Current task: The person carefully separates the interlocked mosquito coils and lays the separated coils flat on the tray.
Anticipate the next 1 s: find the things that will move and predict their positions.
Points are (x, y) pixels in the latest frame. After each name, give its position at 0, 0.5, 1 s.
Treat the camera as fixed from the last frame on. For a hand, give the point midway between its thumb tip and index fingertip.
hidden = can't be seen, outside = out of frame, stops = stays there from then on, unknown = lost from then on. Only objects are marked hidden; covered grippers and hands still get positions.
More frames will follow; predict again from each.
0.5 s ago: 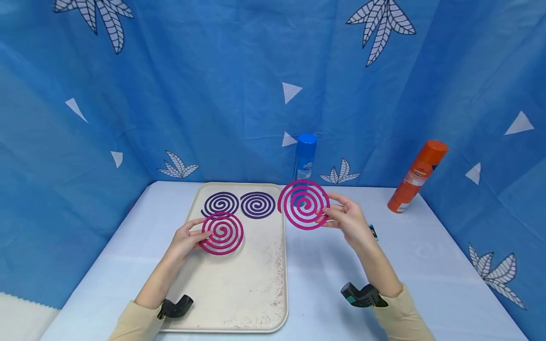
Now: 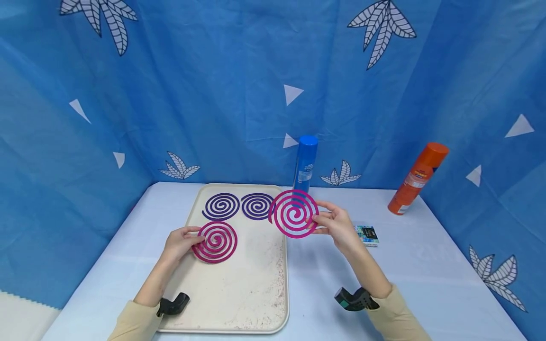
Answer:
pink mosquito coil: (294, 214) (268, 235) (259, 244)
right hand: (313, 210) (283, 229) (273, 238)

